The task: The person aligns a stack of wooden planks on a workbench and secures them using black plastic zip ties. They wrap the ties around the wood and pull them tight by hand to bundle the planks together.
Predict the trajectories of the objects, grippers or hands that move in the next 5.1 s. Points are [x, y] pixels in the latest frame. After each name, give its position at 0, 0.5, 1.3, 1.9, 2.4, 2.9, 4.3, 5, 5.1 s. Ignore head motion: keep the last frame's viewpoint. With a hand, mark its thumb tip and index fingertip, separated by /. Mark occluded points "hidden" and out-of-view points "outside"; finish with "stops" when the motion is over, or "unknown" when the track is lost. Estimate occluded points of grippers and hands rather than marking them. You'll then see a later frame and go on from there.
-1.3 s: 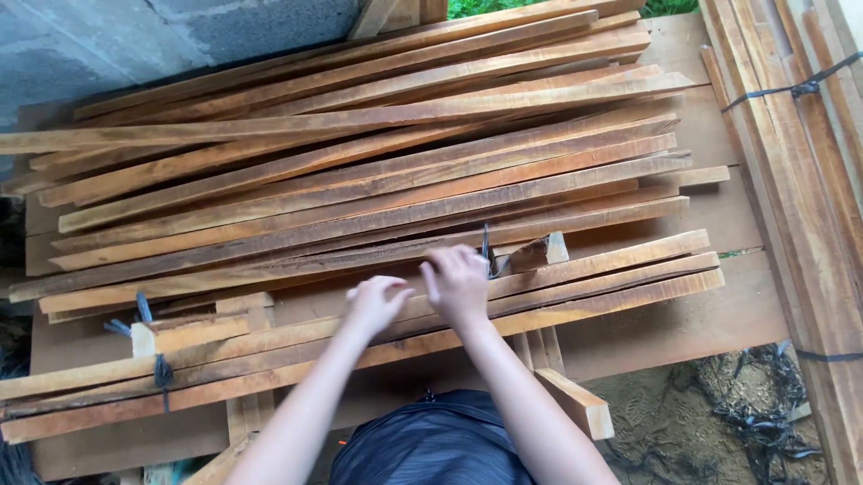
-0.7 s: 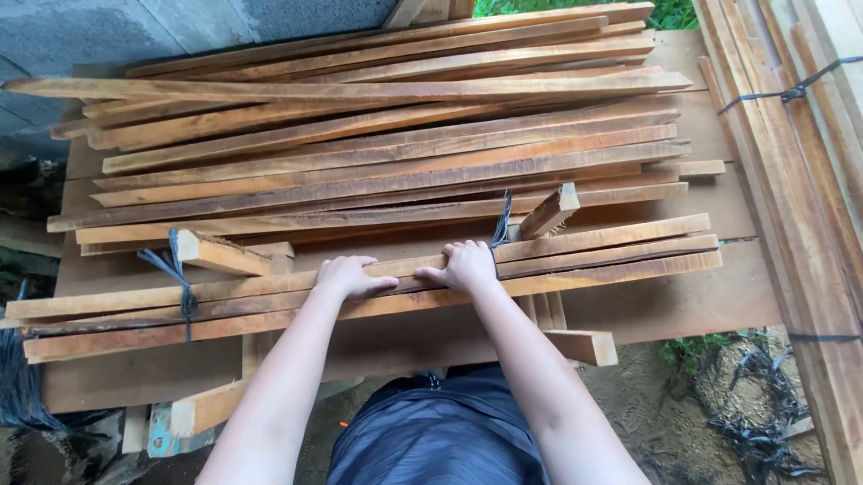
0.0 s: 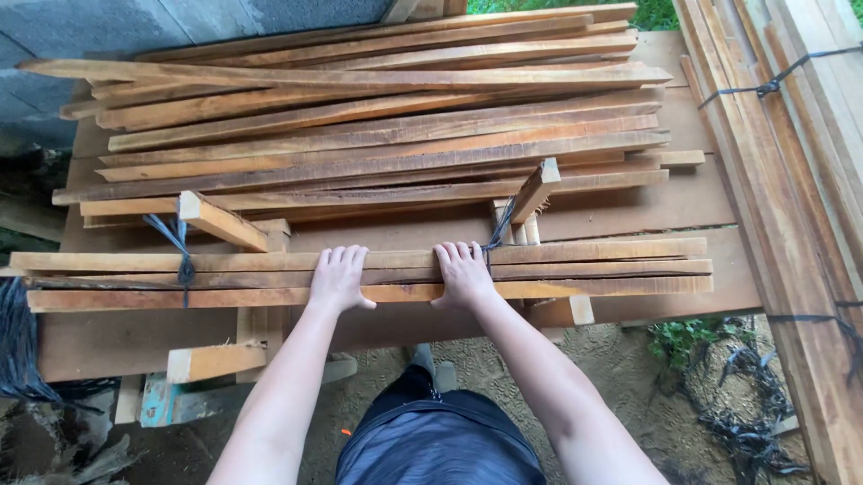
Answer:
tied bundle of wooden planks: [371, 275] [370, 298] [375, 307] [376, 308] [382, 313] [378, 312] [374, 309] [386, 313] [384, 314]
left hand: [368, 309]/[363, 249] [381, 331]/[363, 292] [332, 337]/[327, 291] [334, 336]/[328, 294] [361, 338]/[349, 294] [363, 337]/[350, 294] [369, 333]/[351, 290] [375, 343]/[361, 288] [370, 339]/[358, 288]
right hand: [433, 307]/[438, 246] [433, 323]/[444, 284] [421, 333]/[436, 283] [426, 331]/[435, 282] [420, 332]/[433, 288] [424, 331]/[435, 286] [417, 306]/[434, 283] [403, 303]/[418, 304] [404, 304]/[419, 303]

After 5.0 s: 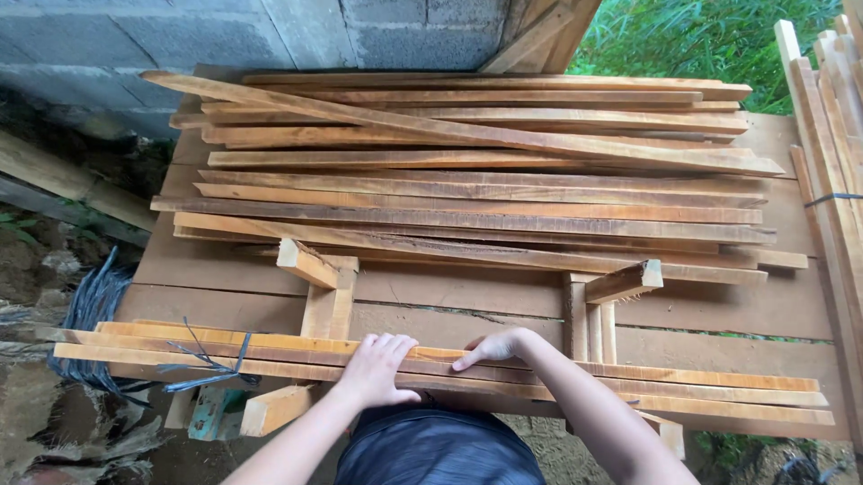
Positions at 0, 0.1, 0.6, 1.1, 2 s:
tied bundle of wooden planks: [434, 369] [433, 370] [402, 377] [315, 378] [316, 374]
left hand: [419, 400]/[413, 339] [416, 395]/[412, 340] [283, 391]/[269, 372] [171, 377]/[205, 397] [233, 355]/[205, 389]
right hand: [456, 367]/[465, 362] [457, 368]/[466, 361] [344, 344]/[354, 333] [213, 359]/[241, 355] [219, 356]/[256, 346]

